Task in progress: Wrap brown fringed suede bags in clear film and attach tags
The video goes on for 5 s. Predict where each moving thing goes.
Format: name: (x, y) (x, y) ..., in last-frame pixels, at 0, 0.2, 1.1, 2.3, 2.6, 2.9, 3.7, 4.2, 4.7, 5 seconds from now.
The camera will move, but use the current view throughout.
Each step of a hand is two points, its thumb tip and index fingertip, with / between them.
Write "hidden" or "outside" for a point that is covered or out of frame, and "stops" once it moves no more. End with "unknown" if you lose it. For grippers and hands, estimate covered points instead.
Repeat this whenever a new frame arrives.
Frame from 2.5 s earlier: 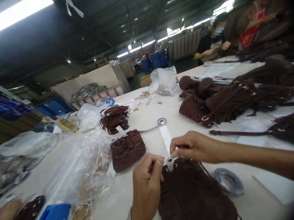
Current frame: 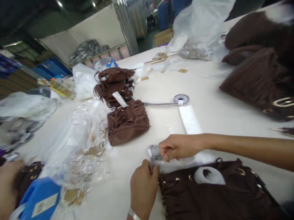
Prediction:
small coiled bag strap in clear film: (154, 153) (139, 155) (143, 150) (143, 150) (143, 150) (143, 150) (134, 154) stops
left hand: (152, 167)/(149, 174) (145, 162)/(146, 168) (149, 163)/(153, 171) (149, 172)/(147, 181) (152, 174)/(143, 182) (144, 163)/(144, 170) (145, 160)/(143, 165) stops
right hand: (167, 159)/(163, 161) (160, 167)/(159, 167) (154, 162)/(152, 166) (151, 169)/(149, 170) (151, 170)/(149, 172) (155, 165)/(152, 170) (154, 165)/(150, 169) (152, 166)/(150, 170) stops

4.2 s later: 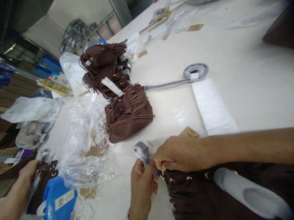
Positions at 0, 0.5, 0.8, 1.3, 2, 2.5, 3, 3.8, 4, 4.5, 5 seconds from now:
brown paper hang tag with string: (189, 134) (188, 134) (188, 133) hidden hidden (174, 125) (174, 125) (173, 126) stops
small coiled bag strap in clear film: (142, 151) (141, 151) (142, 151) (139, 154) (136, 158) (135, 160) (135, 160) (135, 159) (135, 159) (136, 157) (138, 156)

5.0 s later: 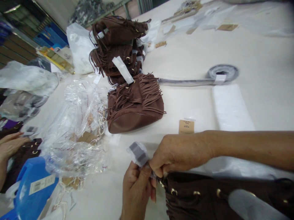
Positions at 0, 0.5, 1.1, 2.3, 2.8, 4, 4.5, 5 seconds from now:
brown paper hang tag with string: (187, 128) (181, 131) (169, 142) (163, 145) (172, 142) (182, 155) (190, 169) (205, 194)
small coiled bag strap in clear film: (139, 153) (144, 148) (151, 149) (153, 153) (153, 153) hidden hidden hidden
left hand: (151, 162)/(151, 164) (154, 157)/(157, 155) (154, 162)/(158, 163) (164, 189)/(164, 193) (164, 191)/(168, 197) unknown
right hand: (168, 174)/(165, 179) (164, 179)/(156, 188) (167, 189)/(157, 194) (163, 185)/(156, 184) (166, 191)/(169, 187) (186, 185)/(185, 190) unknown

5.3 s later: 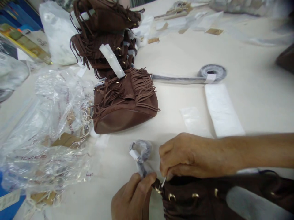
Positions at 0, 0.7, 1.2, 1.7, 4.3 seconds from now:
small coiled bag strap in clear film: (140, 152) (139, 151) (139, 152) (136, 152) (134, 155)
left hand: (145, 185)/(152, 177) (146, 184)/(152, 175) (144, 184)/(151, 176) (143, 184)/(150, 174) (152, 191)/(156, 180)
right hand: (170, 176)/(170, 184) (166, 175)/(170, 179) (164, 175)/(163, 182) (165, 174)/(170, 178) outside

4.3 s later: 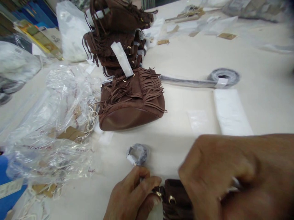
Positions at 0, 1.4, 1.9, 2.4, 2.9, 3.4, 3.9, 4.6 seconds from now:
left hand: (154, 194)/(159, 183) (145, 186)/(154, 182) (142, 187)/(149, 179) unknown
right hand: outside (163, 178)/(158, 186) unknown

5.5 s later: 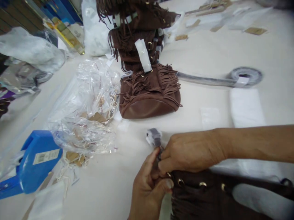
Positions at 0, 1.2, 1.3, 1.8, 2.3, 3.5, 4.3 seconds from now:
left hand: (173, 179)/(156, 150) (163, 175)/(163, 185) (161, 176)/(162, 185) (158, 182)/(163, 185) (147, 173)/(150, 182) (132, 176)/(138, 167) (156, 188)/(160, 195)
right hand: (172, 175)/(170, 178) (177, 168)/(167, 174) (179, 166)/(166, 174) (171, 171)/(167, 176) (173, 166)/(168, 173) (162, 173)/(157, 175) (183, 165)/(175, 164)

